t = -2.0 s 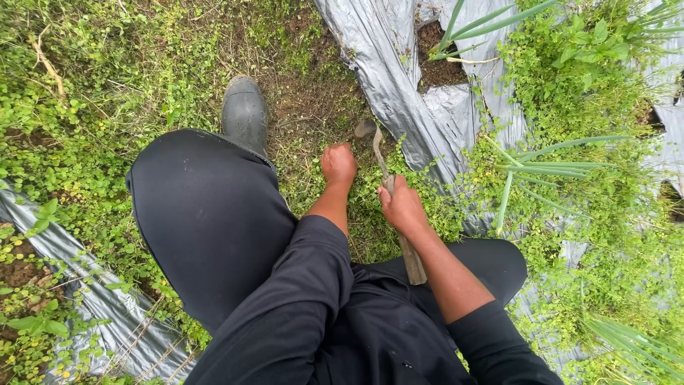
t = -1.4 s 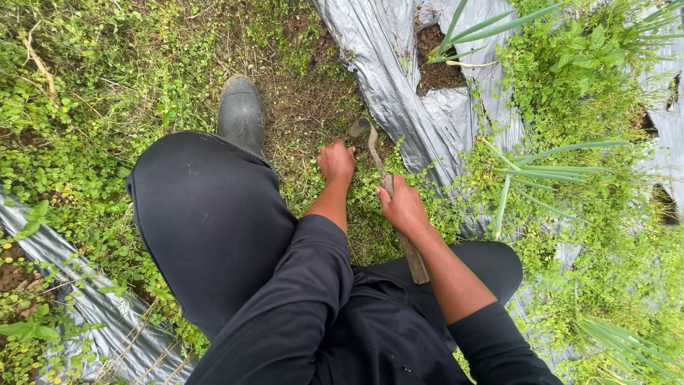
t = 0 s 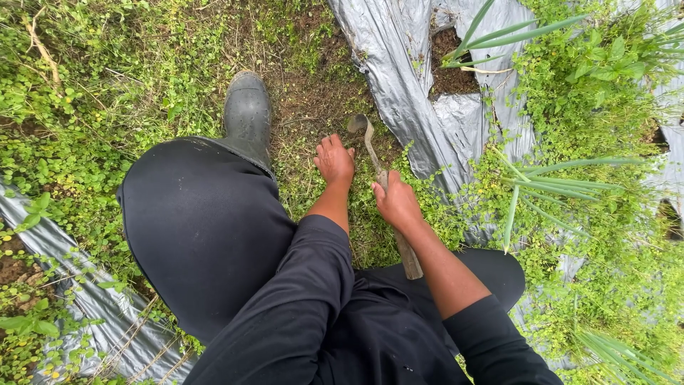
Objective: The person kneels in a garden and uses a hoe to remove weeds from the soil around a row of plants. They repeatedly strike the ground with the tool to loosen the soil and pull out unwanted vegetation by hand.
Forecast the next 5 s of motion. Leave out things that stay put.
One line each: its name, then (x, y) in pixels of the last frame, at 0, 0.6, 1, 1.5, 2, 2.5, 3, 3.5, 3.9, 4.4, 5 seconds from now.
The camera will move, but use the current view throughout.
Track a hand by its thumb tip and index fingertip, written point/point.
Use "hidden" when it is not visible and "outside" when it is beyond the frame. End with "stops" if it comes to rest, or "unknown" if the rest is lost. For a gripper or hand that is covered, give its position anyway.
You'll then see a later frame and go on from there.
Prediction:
curved hand hoe with wooden handle: (385, 184) (381, 176) (378, 183) (386, 199) (377, 174) (375, 184) (396, 195) (393, 203) (388, 201) (387, 203) (382, 187)
left hand: (351, 150)/(337, 139) (339, 152)/(343, 154) (339, 155)/(342, 156) (340, 171)/(340, 172) (339, 142)/(325, 136) (336, 161)/(336, 164) (358, 154)/(342, 151) (345, 171)/(351, 168) (345, 180)/(345, 178) (348, 164)/(339, 140) (336, 167)/(340, 171)
right hand: (373, 185)/(384, 183) (370, 178)/(378, 179) (367, 185)/(379, 186) (373, 203)/(386, 203) (365, 177)/(376, 173) (365, 187)/(376, 184) (385, 195)/(393, 198) (380, 204)/(392, 205) (374, 206)/(387, 205) (377, 205)/(386, 206) (372, 186)/(380, 187)

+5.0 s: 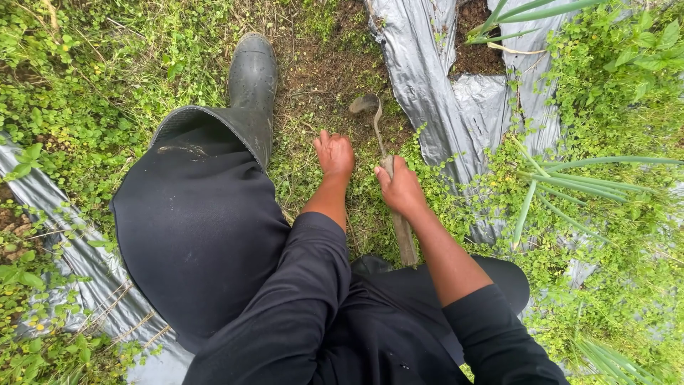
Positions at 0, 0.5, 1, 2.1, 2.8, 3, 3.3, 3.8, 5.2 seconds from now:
curved hand hoe with wooden handle: (389, 170) (388, 179) (388, 177) (468, 236) (479, 248) (474, 240) (465, 230) (458, 216) (458, 224)
left hand: (343, 146)/(347, 151) (342, 155)/(342, 163) (358, 157)/(346, 167) (406, 145)/(400, 129) (418, 155)/(416, 152) (419, 143)/(418, 143) (410, 152)/(407, 150) (404, 153)/(403, 156) (417, 161)/(406, 158)
right hand: (378, 168)/(386, 170) (374, 182)/(387, 181) (371, 182)/(387, 182) (460, 234)/(458, 230) (469, 241)/(468, 249) (465, 235)/(466, 240) (457, 227)/(460, 230) (446, 214)/(454, 212) (447, 223)/(458, 220)

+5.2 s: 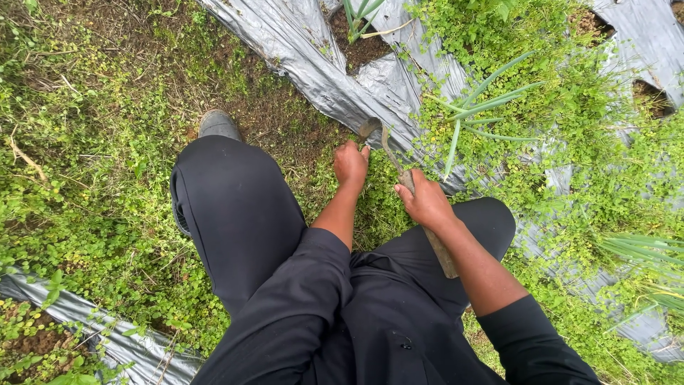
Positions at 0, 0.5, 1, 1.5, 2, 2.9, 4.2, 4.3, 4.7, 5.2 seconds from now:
curved hand hoe with wooden handle: (408, 184) (406, 184) (411, 188) (419, 189) (414, 192) (413, 194) (427, 186) (424, 187) (425, 185) (428, 192)
left hand: (368, 151)/(358, 153) (363, 156)/(362, 156) (364, 158)/(363, 158) (370, 154)/(362, 158) (366, 162)/(363, 159) (365, 164)/(365, 163) (372, 162)/(370, 161) (371, 163)/(369, 162) stops
right hand: (396, 187)/(409, 181) (395, 191)/(409, 185) (399, 192)/(413, 184) (406, 190)/(421, 180) (402, 196)/(417, 189) (402, 200)/(416, 194) (414, 193)/(427, 183) (413, 195)/(426, 187) (414, 189)/(426, 183) (416, 199)/(430, 193)

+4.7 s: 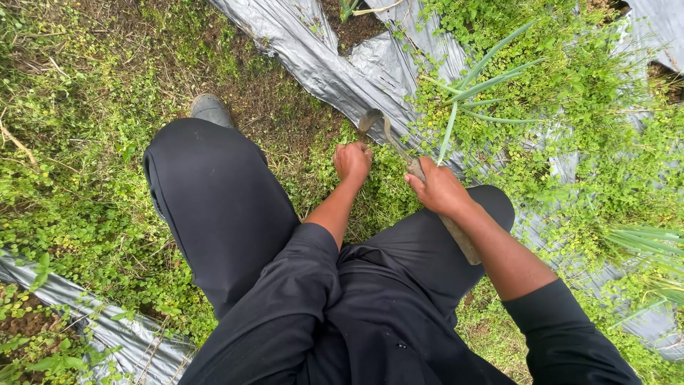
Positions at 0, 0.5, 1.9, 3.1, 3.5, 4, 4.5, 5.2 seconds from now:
curved hand hoe with wooden handle: (418, 174) (422, 182) (429, 184) (426, 187) (427, 185) (416, 176) (410, 176) (401, 166)
left hand: (367, 154)/(366, 154) (367, 158)/(366, 156) (377, 161)/(371, 162) (369, 169)/(372, 175) (373, 175)/(371, 180) (365, 154)/(356, 157) (356, 156)/(360, 162) (358, 133)/(339, 123)
right hand: (406, 178)/(420, 172) (408, 189)/(424, 183) (416, 188)/(430, 179) (416, 191)/(431, 181) (412, 190)/(429, 180) (403, 181)/(416, 173) (398, 185)/(415, 176) (394, 168)/(403, 167)

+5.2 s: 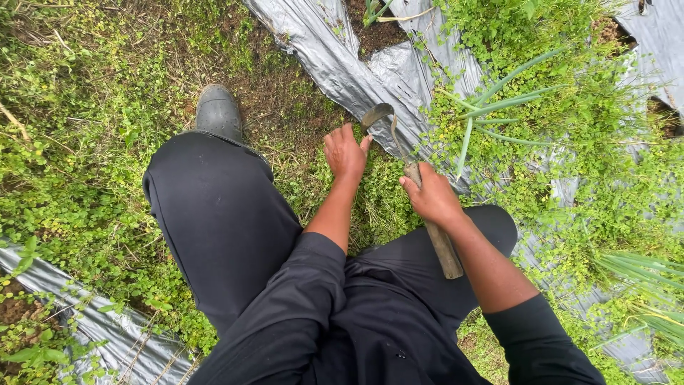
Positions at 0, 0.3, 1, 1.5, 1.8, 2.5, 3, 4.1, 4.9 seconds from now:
curved hand hoe with wooden handle: (414, 175) (410, 176) (398, 173) (399, 178) (402, 178) (410, 182) (408, 176) (409, 177) (402, 186)
left hand: (368, 138)/(349, 126) (359, 140)/(355, 137) (358, 146)/(357, 150) (355, 145)/(356, 146) (356, 146)/(356, 148) (365, 151)/(354, 146) (371, 145)/(355, 144) (360, 149)/(357, 149) (356, 153)/(358, 156)
right hand: (407, 177)/(415, 176) (398, 179)/(411, 176) (385, 174)/(399, 169) (387, 180)/(401, 176) (390, 178)/(403, 174) (396, 183)/(408, 180) (396, 178)/(407, 176) (396, 182)/(411, 175) (388, 192)/(405, 187)

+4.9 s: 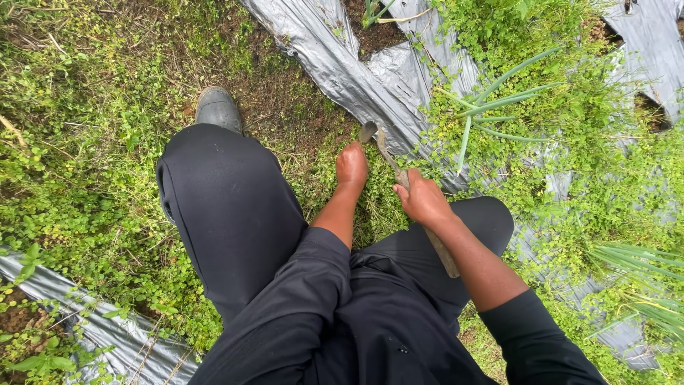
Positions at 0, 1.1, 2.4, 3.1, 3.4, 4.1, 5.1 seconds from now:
left hand: (356, 152)/(358, 156) (355, 142)/(343, 133) (361, 152)/(348, 146) (353, 149)/(354, 151) (351, 154)/(353, 155) (360, 153)/(353, 148) (380, 150)/(365, 157)

